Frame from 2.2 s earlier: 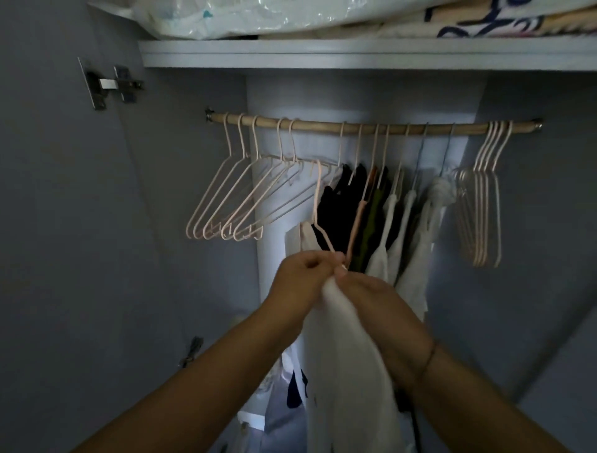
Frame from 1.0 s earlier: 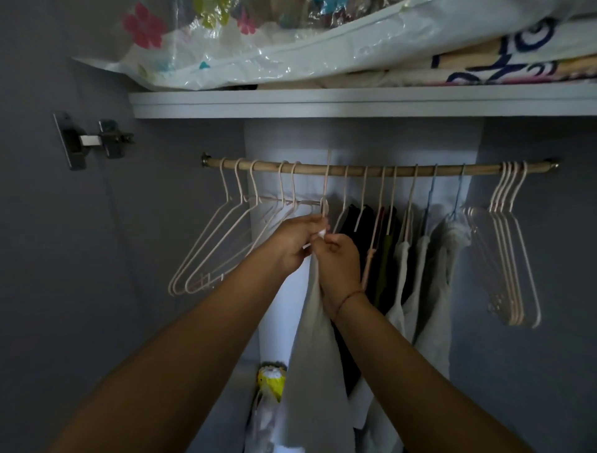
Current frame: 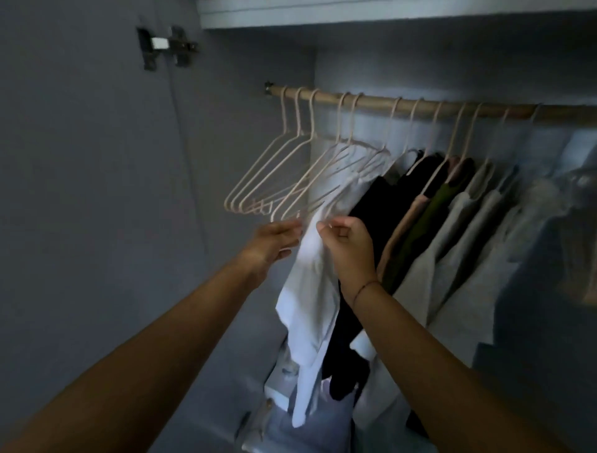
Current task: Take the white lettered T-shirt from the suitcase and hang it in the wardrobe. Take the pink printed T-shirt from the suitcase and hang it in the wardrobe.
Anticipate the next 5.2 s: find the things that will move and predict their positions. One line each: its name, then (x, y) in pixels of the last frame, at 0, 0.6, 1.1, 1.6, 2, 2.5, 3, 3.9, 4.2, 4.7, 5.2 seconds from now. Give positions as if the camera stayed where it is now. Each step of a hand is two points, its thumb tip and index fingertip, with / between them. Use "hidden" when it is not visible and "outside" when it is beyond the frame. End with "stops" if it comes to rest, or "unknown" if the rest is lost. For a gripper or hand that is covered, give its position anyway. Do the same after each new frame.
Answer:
white lettered T-shirt: (312, 294) (268, 321) stops
left hand: (300, 230)/(302, 222) outside outside outside outside outside outside unknown
right hand: (319, 223)/(326, 223) outside/(87, 452) outside outside outside outside outside unknown

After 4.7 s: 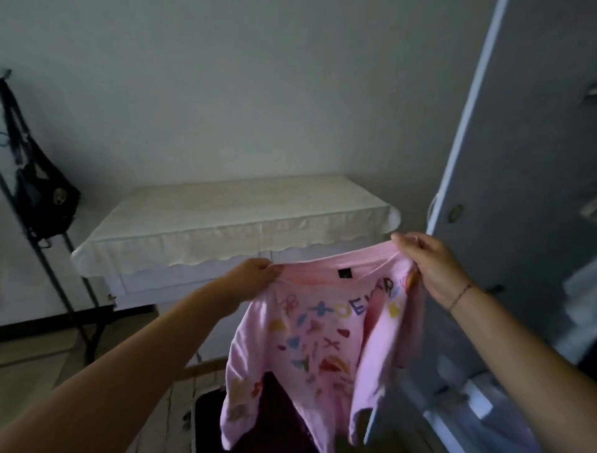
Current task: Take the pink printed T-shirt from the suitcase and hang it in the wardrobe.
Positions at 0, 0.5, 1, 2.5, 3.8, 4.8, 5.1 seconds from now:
pink printed T-shirt: (322, 341) (492, 324) (567, 259) (570, 265) outside outside outside
left hand: (282, 266)/(276, 281) (474, 216)/(480, 233) (596, 197)/(590, 214) outside outside (553, 215)/(553, 226) (565, 210)/(568, 222)
right hand: (391, 234)/(395, 244) (585, 242)/(593, 259) outside outside outside outside outside

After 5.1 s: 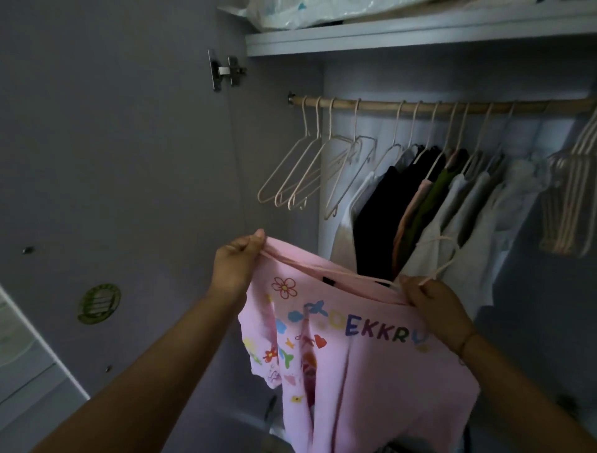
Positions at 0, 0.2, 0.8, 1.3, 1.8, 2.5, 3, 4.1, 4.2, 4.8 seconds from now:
white lettered T-shirt: (347, 234) (347, 234) (347, 234) (347, 234) (347, 234) (373, 241) (402, 243) (396, 150) stops
pale pink hanger: (392, 149) (392, 149) (392, 149) (392, 149) (392, 149) (399, 161) (404, 151) (413, 142) stops
pink printed T-shirt: (354, 360) (352, 369) (346, 362) (363, 355) (373, 338) (338, 309) (372, 346) (425, 276) (420, 262) (382, 257)
pale pink hanger: (387, 285) (385, 283) (347, 247) (344, 232) (332, 230) (341, 209) (371, 236) (404, 154) (400, 147) (380, 150)
left hand: (263, 230)/(269, 245) (303, 244)/(305, 259) (289, 261)/(292, 268) (298, 232)/(299, 237) (373, 251)/(370, 266) (364, 245)/(363, 253) (396, 272)/(395, 280) (440, 168)/(445, 173) (435, 151)/(437, 158) (408, 162)/(405, 168)
right hand: (402, 276)/(412, 305) (376, 265)/(388, 293) (395, 260)/(396, 270) (418, 276)/(433, 313) (371, 260)/(357, 273) (375, 211)/(380, 225) (424, 210)/(420, 218) (460, 193)/(449, 204) (450, 180)/(439, 190) (407, 177)/(395, 182)

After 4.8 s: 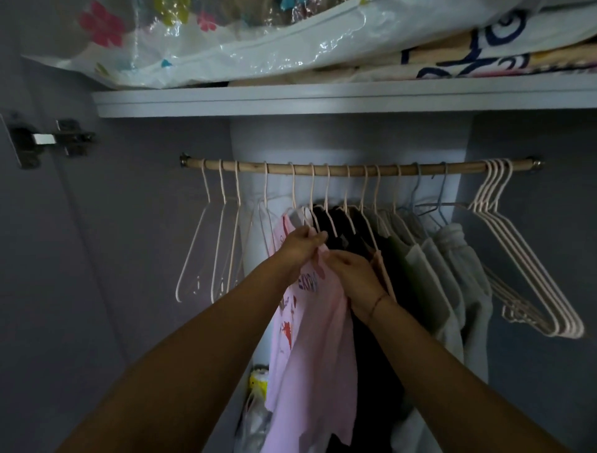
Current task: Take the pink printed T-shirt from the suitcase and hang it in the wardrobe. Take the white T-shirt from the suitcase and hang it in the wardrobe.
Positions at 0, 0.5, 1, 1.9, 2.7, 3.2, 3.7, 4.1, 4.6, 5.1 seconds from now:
pale pink hanger: (296, 213) (286, 227) stops
left hand: (325, 232)/(323, 236) (273, 281)/(261, 269) outside unknown
right hand: (325, 253)/(313, 259) (273, 286)/(274, 263) outside unknown

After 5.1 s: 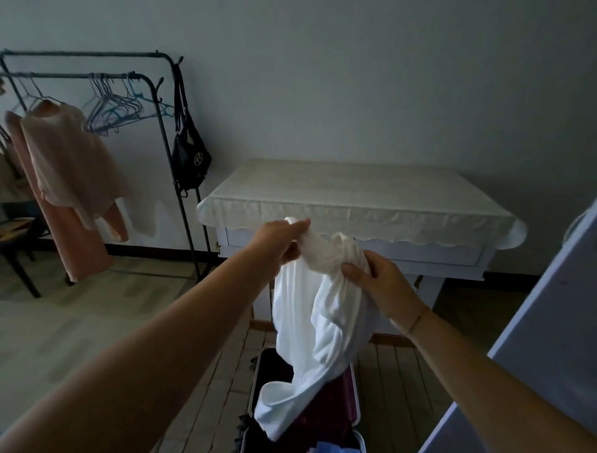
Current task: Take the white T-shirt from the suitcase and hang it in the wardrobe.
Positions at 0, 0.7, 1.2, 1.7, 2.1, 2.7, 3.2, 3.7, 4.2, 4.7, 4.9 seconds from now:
plain white T-shirt: (317, 318) (425, 301) (502, 302) (555, 364) outside outside outside outside outside outside outside
left hand: (310, 223)/(304, 230) (420, 226)/(391, 209) (518, 214)/(506, 229) (556, 269)/(525, 246) outside/(590, 331) outside outside outside outside outside outside
right hand: (341, 266)/(338, 259) (461, 196)/(426, 204) (529, 244)/(480, 245) outside/(593, 308) outside outside outside outside outside outside outside

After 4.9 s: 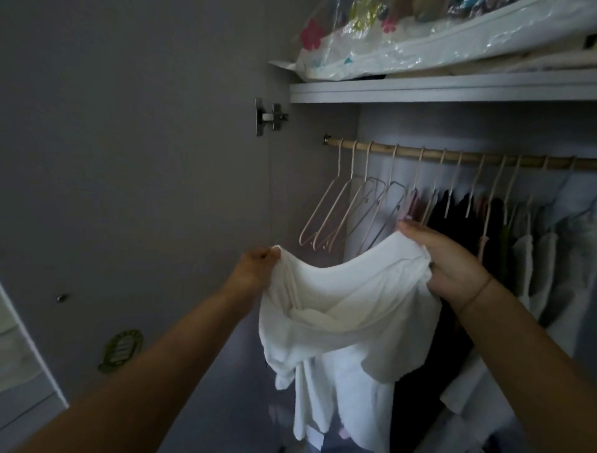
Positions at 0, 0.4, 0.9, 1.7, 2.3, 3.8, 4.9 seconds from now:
plain white T-shirt: (345, 327) (361, 334) (347, 344) (304, 313) (320, 310) (327, 372) (334, 367)
pale pink hanger: (384, 207) (384, 207) (384, 207) (384, 211) (386, 204) (406, 242) (401, 266)
left hand: (279, 245)/(284, 261) (277, 322)/(268, 321) (292, 271)/(299, 276) (317, 233)/(328, 230) (311, 246)/(321, 239) (328, 255)/(337, 252) (268, 262)/(272, 263)
right hand: (394, 224)/(400, 228) (443, 179)/(429, 180) (395, 252)/(389, 241) (378, 195)/(371, 195) (390, 184)/(389, 179) (458, 256)/(436, 282) (466, 259)/(442, 290)

